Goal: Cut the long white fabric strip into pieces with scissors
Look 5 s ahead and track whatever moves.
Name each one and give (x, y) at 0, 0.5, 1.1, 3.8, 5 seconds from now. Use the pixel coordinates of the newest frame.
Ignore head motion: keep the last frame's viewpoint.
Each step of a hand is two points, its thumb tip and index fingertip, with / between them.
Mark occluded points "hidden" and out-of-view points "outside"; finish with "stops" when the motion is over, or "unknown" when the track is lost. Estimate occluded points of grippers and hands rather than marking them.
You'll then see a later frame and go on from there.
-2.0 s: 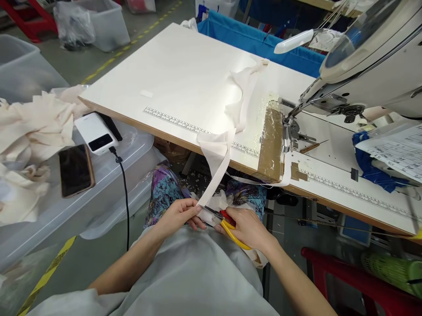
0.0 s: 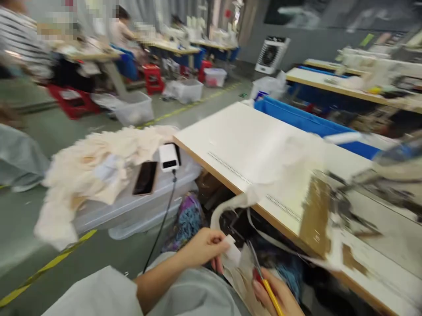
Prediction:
yellow and red handled scissors: (265, 283) (258, 287) (253, 286) hidden (252, 280)
long white fabric strip: (254, 195) (260, 194) (260, 194) (266, 195) (270, 193)
right hand: (250, 282)/(257, 296) (242, 283)/(257, 294) (239, 279)/(254, 294) unknown

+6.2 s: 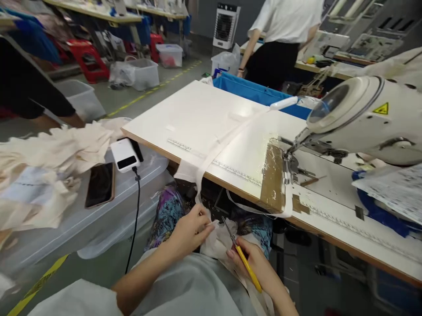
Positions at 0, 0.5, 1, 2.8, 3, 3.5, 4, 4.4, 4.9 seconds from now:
yellow and red handled scissors: (241, 255) (234, 252) (233, 251) hidden (248, 266) (231, 251) (226, 248) (233, 257) (247, 261)
long white fabric strip: (203, 167) (205, 167) (205, 167) (229, 168) (229, 171) (227, 173) (227, 173) (230, 162) (212, 164)
left hand: (213, 225)/(208, 232) (213, 224)/(209, 234) (212, 225)/(207, 235) (210, 224)/(206, 229) (210, 229)/(206, 235) (209, 228)/(204, 237) (207, 226)/(200, 236) (204, 196)/(204, 186) (191, 212)/(189, 214)

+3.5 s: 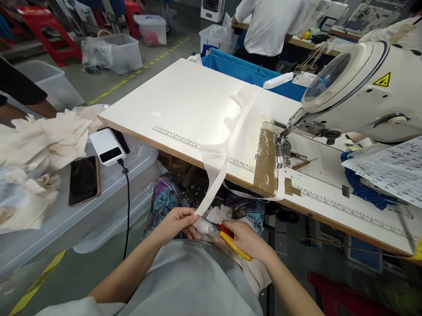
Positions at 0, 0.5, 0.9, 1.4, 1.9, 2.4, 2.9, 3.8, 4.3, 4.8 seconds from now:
yellow and red handled scissors: (226, 235) (221, 233) (228, 240) (241, 242) (239, 241) (230, 235) (228, 232) (250, 247) (271, 262) (292, 277)
long white fabric strip: (219, 160) (219, 160) (223, 149) (204, 152) (209, 151) (214, 153) (214, 155) (215, 167) (221, 169) (222, 162)
left hand: (202, 216)/(199, 224) (201, 215)/(195, 224) (197, 185)/(196, 175) (186, 201)/(183, 204) (211, 212)/(203, 223) (208, 211)/(205, 221) (207, 211)/(202, 221) (234, 165)/(231, 165) (238, 113)/(236, 120) (206, 220)/(201, 222)
right hand: (212, 239)/(230, 239) (208, 232)/(224, 233) (215, 242)/(232, 243) (227, 240)/(240, 244) (224, 237)/(238, 241) (215, 238)/(231, 239) (213, 233)/(231, 237) (230, 235)/(235, 239) unknown

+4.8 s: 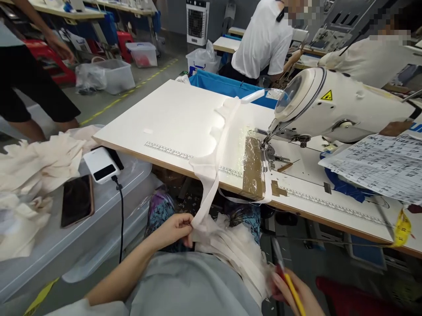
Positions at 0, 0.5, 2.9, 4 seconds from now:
yellow and red handled scissors: (288, 279) (226, 246) hidden (218, 237)
long white fabric strip: (211, 171) (209, 168) (195, 160) (197, 168)
left hand: (200, 229)/(196, 232) (195, 226)/(192, 235) (200, 224)/(198, 226) (196, 219)/(195, 229)
right hand: (263, 268)/(265, 278) (213, 253)/(229, 250) unknown

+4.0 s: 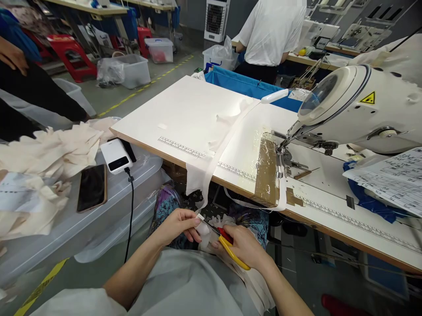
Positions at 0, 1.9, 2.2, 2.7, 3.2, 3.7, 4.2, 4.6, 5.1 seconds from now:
yellow and red handled scissors: (226, 241) (285, 287) (236, 239) (229, 231) (226, 230) (235, 241) (245, 249) (258, 251) (249, 242)
long white fabric strip: (210, 167) (221, 161) (219, 161) (219, 159) (220, 158) (220, 154) (201, 163) (222, 225) (221, 220)
left hand: (205, 220)/(202, 229) (210, 210)/(205, 213) (205, 212)/(201, 218) (206, 213)/(201, 219) (207, 213)/(201, 219) (195, 192)/(195, 187) (175, 207)/(176, 206) (228, 214)/(223, 219) (226, 214)/(219, 219)
right hand: (213, 242)/(230, 245) (263, 278)/(260, 285) (220, 241)/(235, 243) (215, 234)/(230, 235) (215, 230)/(230, 232) (224, 239)/(240, 243) (231, 249)/(246, 252) (241, 247)/(254, 253) (234, 241)/(248, 246)

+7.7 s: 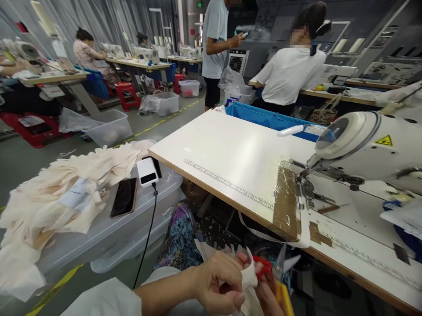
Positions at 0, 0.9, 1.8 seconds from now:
yellow and red handled scissors: hidden (250, 276) (255, 284)
long white fabric strip: (248, 279) (236, 250) (229, 247)
left hand: (242, 295)/(228, 305) (238, 250)/(232, 257) (234, 243)/(226, 254)

